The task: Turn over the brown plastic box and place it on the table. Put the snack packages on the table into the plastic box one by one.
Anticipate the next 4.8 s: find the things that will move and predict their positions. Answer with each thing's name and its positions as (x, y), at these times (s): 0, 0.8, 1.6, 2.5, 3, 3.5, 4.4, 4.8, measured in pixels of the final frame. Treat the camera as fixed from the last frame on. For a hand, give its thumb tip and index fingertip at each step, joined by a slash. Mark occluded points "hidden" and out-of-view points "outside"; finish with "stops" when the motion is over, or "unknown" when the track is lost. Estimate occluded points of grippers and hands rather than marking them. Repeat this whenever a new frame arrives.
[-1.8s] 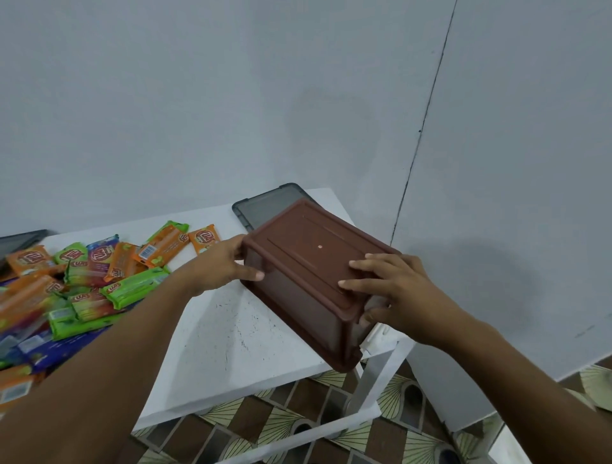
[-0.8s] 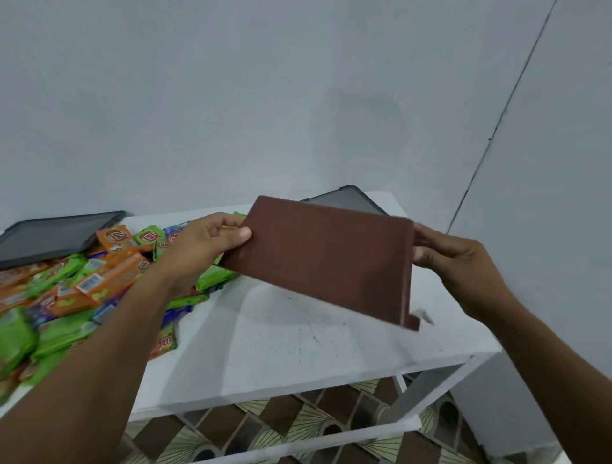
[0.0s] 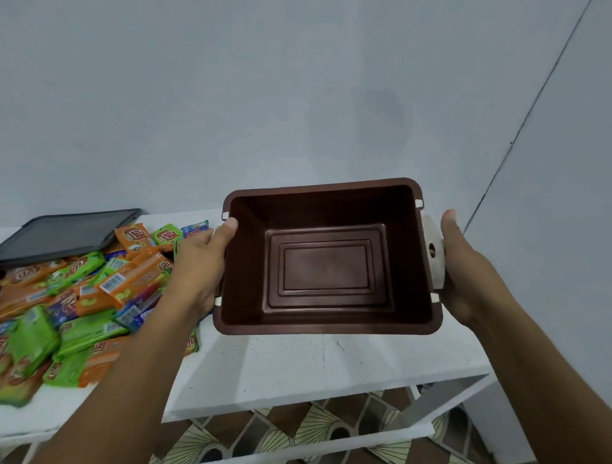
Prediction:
brown plastic box: (327, 260) (347, 292) stops
orange snack packet: (134, 276) (134, 276) (134, 276) (134, 276) (133, 280) (102, 250) (155, 229) (279, 246)
rainbow snack packet: (191, 255) (191, 255) (191, 255) (191, 255) (188, 258) (194, 238) (233, 217) (352, 231)
left hand: (231, 217)/(247, 231) (264, 241)/(271, 266) (231, 243)/(229, 262) (135, 256)/(128, 263) (155, 272)/(125, 270) (118, 232)/(113, 232) (170, 247)/(170, 222) (290, 273)/(295, 231)
right hand: (442, 212)/(407, 236) (426, 248)/(414, 270) (421, 216)/(423, 218) (174, 235)/(179, 232) (184, 273)/(178, 238) (186, 250)/(189, 232) (227, 204)/(230, 203) (350, 221)/(348, 219)

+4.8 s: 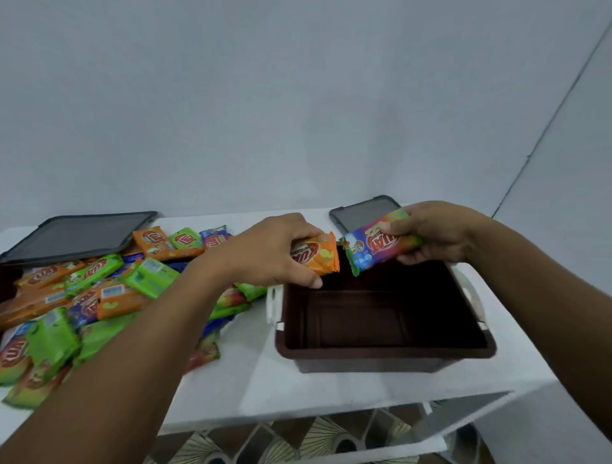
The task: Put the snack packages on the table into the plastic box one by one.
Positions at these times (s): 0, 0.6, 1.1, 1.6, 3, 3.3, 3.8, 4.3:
orange snack packet: (311, 255) (339, 297) (340, 304) (336, 300) hidden hidden hidden (335, 299)
rainbow snack packet: (381, 241) (386, 293) (377, 300) (375, 300) (377, 295) stops
green snack packet: (153, 278) (153, 278) (153, 278) (153, 278) (153, 278) (154, 285) (116, 260) (147, 228)
rainbow snack packet: (166, 304) (166, 304) (166, 304) (166, 304) (166, 304) (164, 308) (169, 294) (247, 240)
left hand: (323, 282)/(325, 240) (342, 319)/(339, 283) (331, 321)/(337, 288) (326, 311)/(330, 288) (139, 276)/(155, 262) (145, 302)/(171, 260) (122, 260)/(124, 262) (137, 225)/(147, 233)
right hand: (380, 231)/(378, 228) (390, 280)/(387, 281) (387, 299)/(388, 280) (388, 316)/(372, 287) (171, 286)/(163, 273) (177, 289)/(167, 287) (178, 289)/(173, 282) (249, 245)/(251, 234)

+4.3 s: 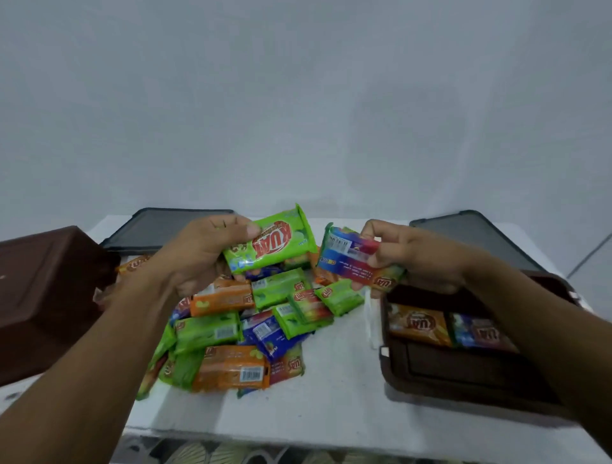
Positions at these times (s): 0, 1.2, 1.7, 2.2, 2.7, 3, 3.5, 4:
green snack packet: (271, 241) (430, 366) stops
rainbow snack packet: (359, 259) (491, 371) (495, 376) stops
orange snack packet: (222, 298) (222, 298) (222, 298) (222, 298) (222, 298) (228, 294) (220, 259) (364, 256)
orange snack packet: (258, 259) (258, 259) (258, 259) (258, 259) (258, 259) (254, 259) (272, 238) (453, 242)
left hand: (263, 237)/(260, 243) (419, 345)/(415, 341) (445, 337)/(449, 335) (275, 245)/(280, 248) (230, 310)/(230, 280) (226, 319)/(235, 277) (218, 259)/(223, 257) (371, 254)/(366, 246)
right hand: (363, 266)/(366, 253) (514, 377)/(492, 367) (502, 368)/(485, 352) (352, 254)/(350, 255) (267, 257)/(265, 249) (275, 264)/(264, 248) (284, 235)/(285, 235) (471, 238)/(462, 241)

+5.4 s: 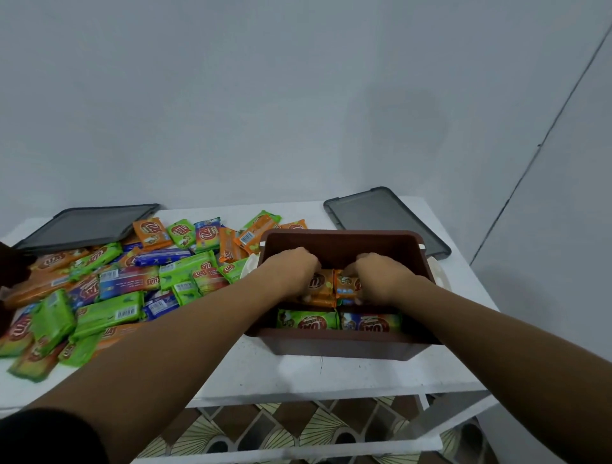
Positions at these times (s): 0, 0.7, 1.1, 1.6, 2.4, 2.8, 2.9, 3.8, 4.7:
blue snack packet: (161, 256) (161, 256) (161, 256) (161, 256) (154, 235) (154, 200) (185, 207) (310, 317) (308, 319)
green snack packet: (186, 269) (186, 269) (186, 269) (186, 269) (165, 247) (207, 215) (249, 217) (376, 318) (374, 322)
left hand: (307, 297)/(313, 272) (303, 240)/(295, 248) (174, 219)/(172, 222) (147, 247)/(147, 247) (146, 239)/(146, 242) (157, 194)/(149, 199) (185, 201)/(179, 201) (310, 309)/(310, 306) (215, 225)/(214, 228)
right hand: (358, 302)/(344, 272) (313, 242)/(317, 247) (214, 233)/(210, 235) (175, 249)/(173, 248) (164, 256)/(174, 245) (206, 212)/(208, 215) (249, 214)/(248, 216) (371, 312)/(358, 308) (271, 237)/(267, 237)

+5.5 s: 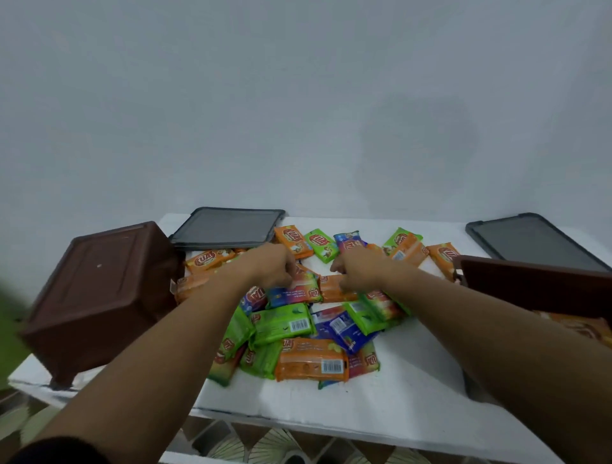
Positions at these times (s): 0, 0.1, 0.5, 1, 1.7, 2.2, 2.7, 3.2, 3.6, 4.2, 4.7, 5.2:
rainbow snack packet: (295, 292) (295, 291) (296, 290) (313, 246) (519, 290) (495, 316) (509, 318) (509, 320) (505, 318) (497, 318) stops
orange snack packet: (338, 288) (336, 288) (336, 288) (373, 254) outside (579, 331) (583, 332) (577, 332) stops
left hand: (293, 283)/(291, 279) (295, 290)/(296, 276) (298, 294)/(286, 285) (317, 248)/(315, 242) (544, 284)/(537, 284) (519, 308)/(506, 301) (528, 306)/(515, 297) (513, 336)/(514, 316) (510, 325)/(504, 309) (419, 209)/(422, 208) (325, 222)/(329, 220) (316, 258)/(331, 237)
right hand: (340, 281)/(330, 265) (341, 288)/(334, 275) (338, 301)/(339, 279) (363, 255)/(368, 251) outside/(601, 301) (579, 329)/(556, 302) (592, 355)/(562, 317) (586, 349)/(556, 313) (579, 345)/(556, 312) (508, 230)/(508, 233) (365, 219)/(374, 222) (334, 256)/(352, 243)

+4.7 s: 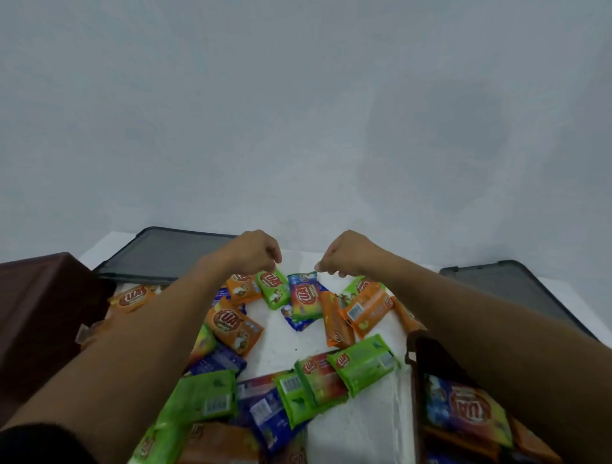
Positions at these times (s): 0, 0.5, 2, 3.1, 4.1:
green snack packet: (274, 287) (278, 292) outside outside outside
rainbow snack packet: (305, 296) (300, 295) outside outside outside
blue snack packet: (297, 320) (297, 320) (297, 320) (297, 320) (308, 305)
orange snack packet: (336, 320) (336, 320) (336, 320) (336, 320) (336, 332)
left hand: (272, 265)/(279, 261) (263, 303)/(287, 276) outside/(490, 461) (439, 281)/(434, 286) (313, 320)/(302, 300)
right hand: (315, 267)/(327, 270) (281, 304)/(307, 287) outside (516, 309)/(509, 315) (309, 325)/(338, 315)

